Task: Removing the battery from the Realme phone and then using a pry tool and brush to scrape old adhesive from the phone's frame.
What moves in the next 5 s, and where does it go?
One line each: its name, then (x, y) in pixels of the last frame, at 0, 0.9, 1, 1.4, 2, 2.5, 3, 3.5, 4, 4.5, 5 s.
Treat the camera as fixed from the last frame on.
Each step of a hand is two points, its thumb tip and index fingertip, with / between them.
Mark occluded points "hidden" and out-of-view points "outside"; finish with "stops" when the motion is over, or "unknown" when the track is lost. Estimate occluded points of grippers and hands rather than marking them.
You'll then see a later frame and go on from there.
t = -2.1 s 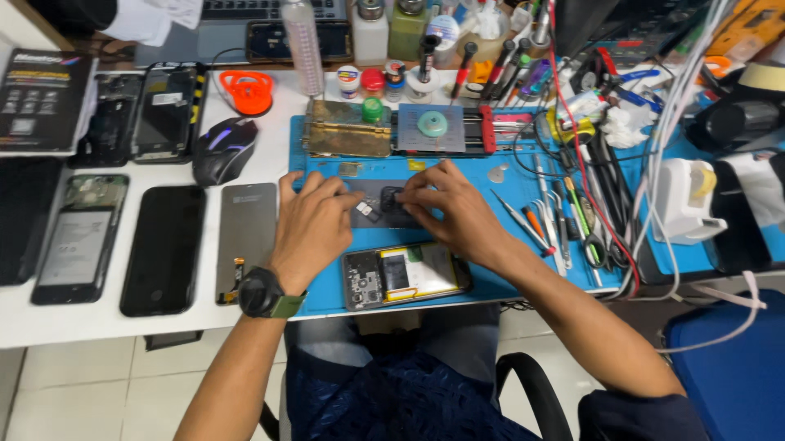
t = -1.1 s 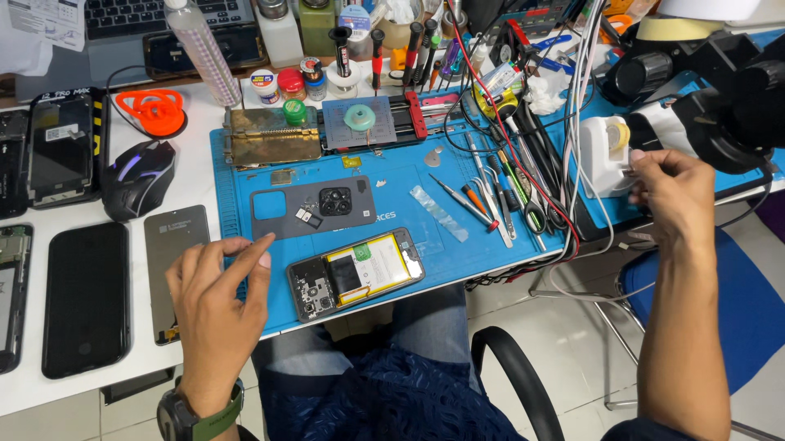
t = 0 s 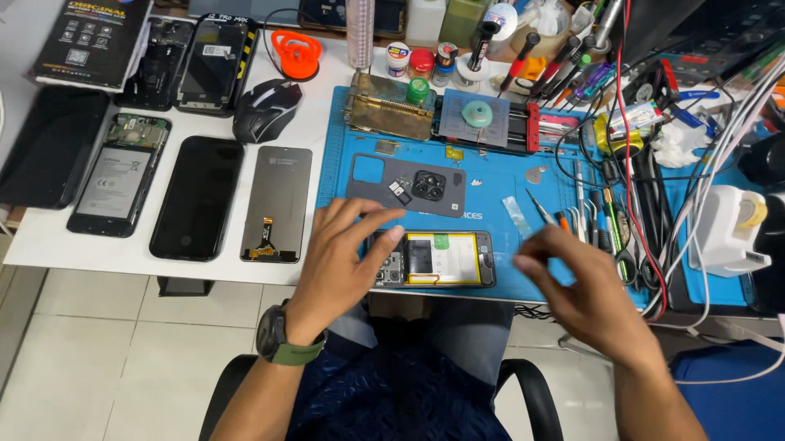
piece of clear tape: (516, 256) (402, 183) (401, 182) (398, 187) (397, 189) (403, 184) (405, 184) hidden hidden hidden hidden
piece of clear tape: hidden hidden hidden hidden hidden hidden hidden hidden hidden (757, 271) (740, 278)
left hand: (397, 241)/(404, 219) (391, 195)/(389, 204) (389, 195)/(386, 204) (391, 199)/(384, 207) (395, 205)/(384, 207) (391, 198)/(398, 190) (390, 206)/(401, 197) (390, 205)/(405, 197) (374, 204)/(391, 196) (364, 213)/(381, 204) (361, 217)/(381, 209)
right hand: (526, 269)/(530, 269) (418, 186)/(414, 187) (415, 180)/(412, 180) (407, 179)/(404, 174) (412, 182)/(395, 164) (413, 183)/(399, 164) (446, 185)/(420, 189) (571, 209)/(554, 179) (750, 245)/(750, 251) (776, 278)/(776, 285) (739, 287)/(741, 298)

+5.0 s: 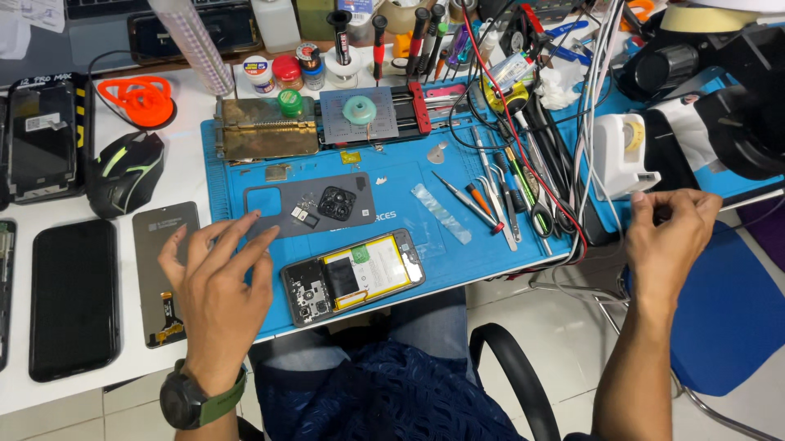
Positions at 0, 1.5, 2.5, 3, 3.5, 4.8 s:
piece of clear tape: (642, 194) (299, 194) (299, 194) (299, 202) (307, 199) hidden
left hand: (260, 255)/(279, 240) (289, 200)/(282, 209) (296, 220)/(299, 210) (315, 225)/(313, 213) (319, 230)/(319, 216) (243, 304)/(251, 293)
right hand: (642, 203)/(647, 211) (325, 197)/(308, 171) (324, 199)/(312, 182) (342, 177)/(333, 169) (360, 203)/(324, 211) (649, 154)/(646, 166)

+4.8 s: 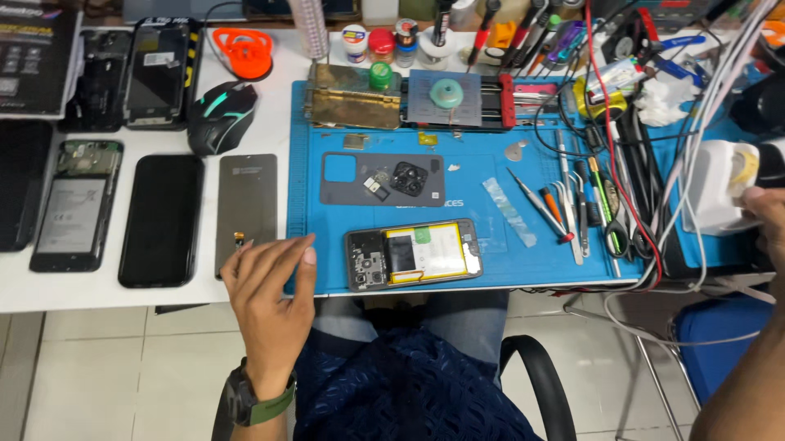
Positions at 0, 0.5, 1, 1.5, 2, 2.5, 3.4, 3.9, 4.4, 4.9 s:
piece of clear tape: hidden (759, 235) (741, 232) (399, 214) (392, 184) (396, 175) (397, 174) (401, 176) hidden hidden
left hand: (310, 259)/(318, 250) (322, 255)/(328, 248) (318, 262)/(324, 250) (381, 212)/(390, 208) (385, 181)/(380, 184) (397, 171)/(383, 176) (392, 173)/(381, 166) (353, 191)/(382, 181) (337, 261)/(346, 244) (336, 261)/(344, 246)
right hand: (748, 190)/(742, 203) (782, 237)/(775, 247) (741, 243)/(745, 251) (419, 223)/(421, 232) (404, 198)/(407, 198) (406, 195)/(410, 182) (427, 205)/(409, 195) (436, 219)/(407, 203) (445, 213)/(430, 167) (421, 218)/(395, 154)

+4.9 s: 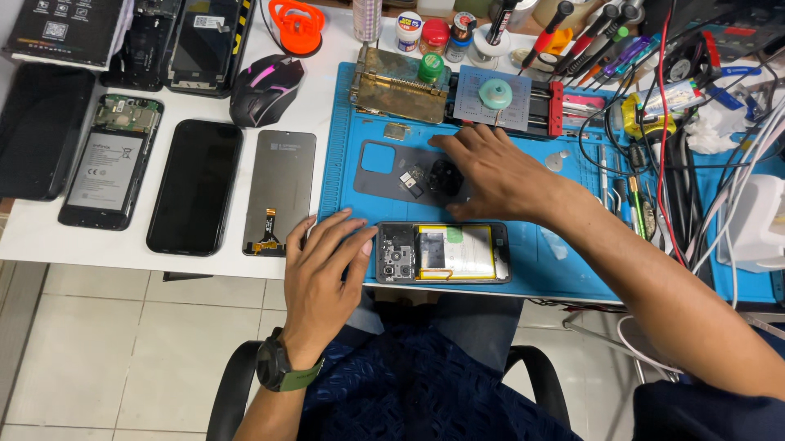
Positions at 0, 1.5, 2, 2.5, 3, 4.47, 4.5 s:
opened phone body with yellow-edged battery: (443, 252) (443, 252) (443, 252) (440, 234) (453, 211) (460, 158) (459, 153)
dark gray phone back cover: (415, 173) (387, 142) (410, 151) stops
left hand: (370, 252)/(379, 237) (370, 251)/(379, 238) (405, 291)/(384, 222) (442, 286)/(385, 166) (475, 263)/(400, 163) (411, 173)/(377, 103) (408, 167)/(374, 106)
right hand: (454, 218)/(436, 150) (420, 188)/(416, 137) (459, 188)/(457, 148) (452, 301)/(454, 213) (447, 296)/(441, 233) (537, 148)/(523, 137) (542, 142)/(524, 132)

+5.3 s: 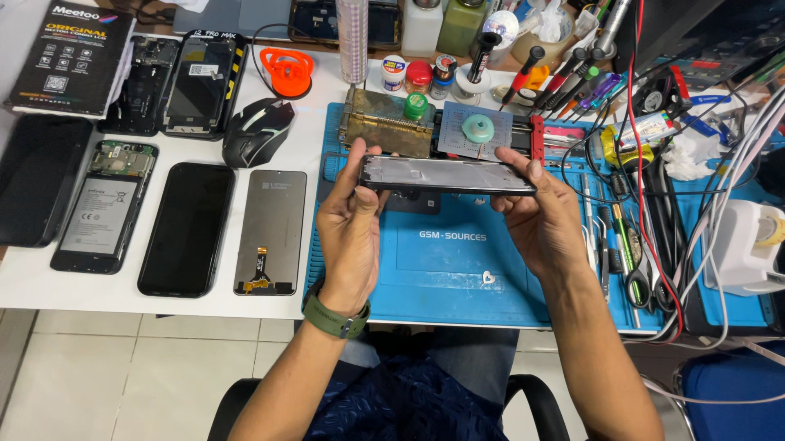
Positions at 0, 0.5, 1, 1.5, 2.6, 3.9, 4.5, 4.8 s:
opened phone body with yellow-edged battery: (448, 175) (450, 178) (451, 186) (433, 265) (450, 196) stops
left hand: (362, 195)/(357, 152) (364, 198)/(358, 149) (380, 198)/(367, 162) (390, 226)/(458, 228) (359, 213)/(388, 173) (351, 209)/(386, 170) stops
right hand: (535, 171)/(505, 157) (535, 174)/(510, 155) (552, 179)/(513, 170) (474, 272)/(465, 252) (501, 213)/(510, 195) stops

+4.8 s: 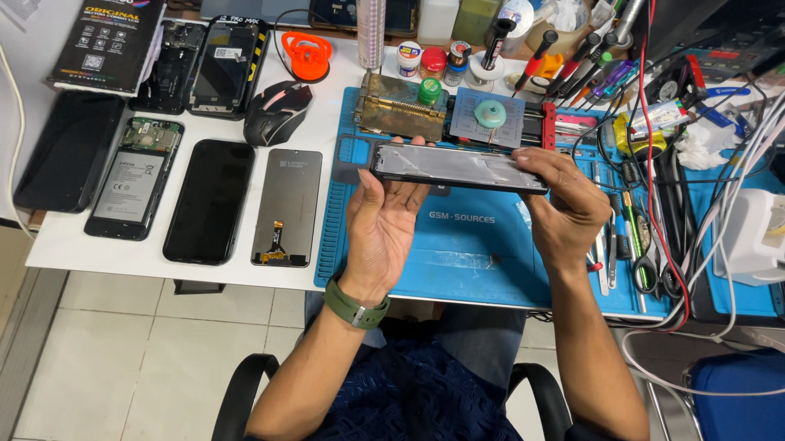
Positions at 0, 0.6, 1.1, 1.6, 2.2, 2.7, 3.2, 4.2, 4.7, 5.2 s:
opened phone body with yellow-edged battery: (457, 169) (458, 170) (458, 169) (459, 170) (456, 184) (450, 202) (491, 220) (495, 222) (491, 220) (347, 186)
left hand: (364, 177)/(400, 144) (364, 178)/(399, 145) (363, 177)/(400, 145) (364, 178)/(400, 146) (447, 212)/(392, 162) (496, 225)/(379, 188) (541, 242)/(427, 210) (523, 228)/(444, 215) (522, 223)/(426, 202) (310, 183)/(347, 142)
right hand: (511, 186)/(520, 165) (509, 187)/(519, 168) (510, 188)/(519, 168) (510, 187)/(520, 168) (505, 197)/(516, 182) (505, 189)/(510, 170) (533, 191)/(482, 175) (542, 207)/(481, 175) (532, 204)/(483, 174) (505, 277)/(501, 258)

